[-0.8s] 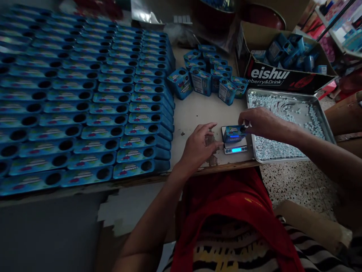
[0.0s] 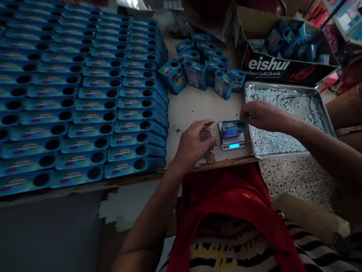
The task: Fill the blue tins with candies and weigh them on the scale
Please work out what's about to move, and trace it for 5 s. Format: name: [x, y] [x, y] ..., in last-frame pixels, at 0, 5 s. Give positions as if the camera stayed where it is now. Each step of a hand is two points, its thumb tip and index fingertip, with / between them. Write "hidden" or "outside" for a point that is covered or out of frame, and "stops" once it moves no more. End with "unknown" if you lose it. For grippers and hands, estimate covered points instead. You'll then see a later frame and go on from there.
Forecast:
right hand: [247, 119]/[240, 122] [284, 140]/[276, 137]

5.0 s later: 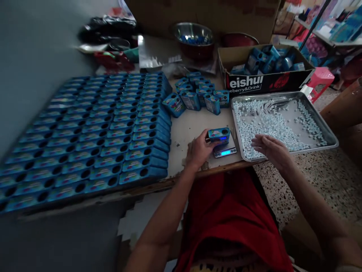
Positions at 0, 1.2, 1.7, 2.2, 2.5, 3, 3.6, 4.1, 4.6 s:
blue candy tin: hidden hidden [221, 135] [224, 135] [223, 135] [223, 135] [229, 132] [221, 125] [148, 73]
right hand: [262, 138]/[257, 138] [232, 126]/[227, 123] [228, 126]/[221, 124] [247, 115]/[247, 113] [250, 117]/[249, 114] [250, 117]/[249, 115] [241, 121]/[237, 126] [240, 128]/[236, 127] [208, 97]/[211, 100]

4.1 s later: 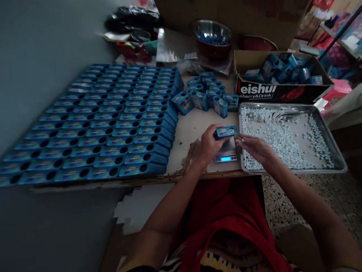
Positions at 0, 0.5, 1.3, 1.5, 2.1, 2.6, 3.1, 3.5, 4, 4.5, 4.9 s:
blue candy tin: [226, 133] [163, 74] [149, 42] [155, 73] [173, 165] [172, 166] [164, 166] stops
blue candy tin: [220, 107] [219, 105] [221, 113] [221, 112] [229, 144] [225, 143] [225, 143] [225, 143] [239, 127] [250, 128] [257, 133]
left hand: [230, 137]/[225, 129] [170, 74]/[158, 57] [145, 40]/[134, 24] [142, 68]/[140, 52] [161, 170]/[171, 161] [164, 171]/[171, 150] [203, 153]/[205, 140] [218, 148]/[207, 130] [244, 139]/[253, 136] [251, 137]/[260, 137] [255, 134]/[263, 134]
right hand: [244, 138]/[241, 136] [217, 102]/[220, 104] [218, 117]/[225, 118] [221, 113]/[228, 115] [231, 147]/[226, 135] [246, 138]/[246, 122] [260, 150]/[260, 146] [265, 130]/[265, 135] [261, 127]/[254, 132] [260, 135]/[256, 134] [259, 135]/[257, 134]

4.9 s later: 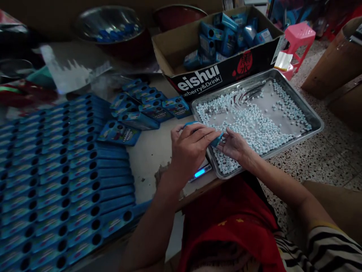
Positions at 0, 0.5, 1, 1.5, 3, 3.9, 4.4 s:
blue candy tin: [210, 136] [202, 142] [180, 162] [158, 173] [196, 132] [176, 166] [178, 164]
left hand: [210, 138]/[220, 132] [199, 142]/[202, 135] [184, 164]/[171, 158] [139, 198]/[121, 192] [209, 142]/[219, 142] [179, 167]/[169, 160] [116, 224]/[67, 228]
right hand: [225, 129]/[220, 131] [221, 132]/[214, 133] [223, 143]/[221, 143] [231, 137]/[232, 139] [219, 128]/[214, 130] [193, 141]/[200, 141] [201, 135]/[198, 131]

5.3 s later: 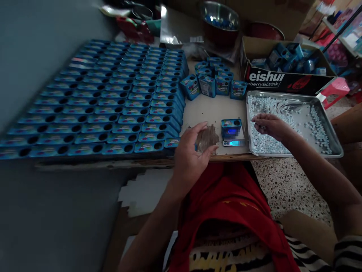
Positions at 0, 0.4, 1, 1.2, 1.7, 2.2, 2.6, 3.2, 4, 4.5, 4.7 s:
blue candy tin: [231, 127] [233, 126] [237, 120] [236, 118] [210, 115] [182, 128] stops
blue candy tin: [191, 87] [191, 87] [191, 87] [191, 87] [191, 87] [187, 89] [230, 124] stops
left hand: [215, 144]/[206, 124] [230, 129]/[231, 121] [236, 123]/[233, 115] [238, 122]/[232, 115] [211, 122]/[209, 112] [177, 133]/[185, 124] [196, 137]/[197, 133] [216, 149]/[219, 140] [206, 146]/[208, 139] [198, 147]/[195, 133] [202, 153]/[199, 136]
right hand: [252, 120]/[253, 121] [257, 121]/[259, 116] [252, 122]/[252, 117] [256, 109]/[252, 106] [241, 111]/[240, 109] [190, 83]/[194, 87] [234, 121]/[237, 125] [258, 143]/[255, 128] [268, 123]/[267, 123] [266, 122]/[268, 123] [262, 123]/[266, 126]

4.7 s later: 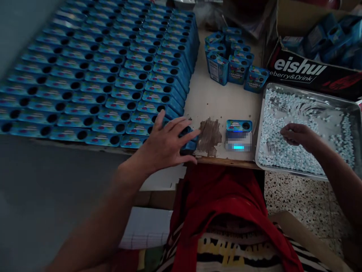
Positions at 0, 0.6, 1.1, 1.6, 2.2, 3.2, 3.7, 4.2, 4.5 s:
blue candy tin: [239, 129] [239, 129] [239, 129] [239, 129] [239, 127] [243, 127] [250, 126] [235, 128] [237, 129]
left hand: [200, 157]/[199, 136] [230, 135]/[223, 122] [225, 137]/[221, 122] [227, 131]/[224, 123] [235, 126]/[234, 125] [241, 130]/[242, 121] [243, 125]/[254, 119] [238, 132]/[231, 124] [236, 135]/[227, 120]
right hand: [279, 133]/[283, 135] [253, 124]/[250, 125] [248, 122]/[241, 125] [292, 131]/[291, 127] [283, 140]/[281, 138] [284, 116]/[273, 122] [268, 120]/[265, 125] [268, 128]/[266, 122] [262, 116]/[260, 119]

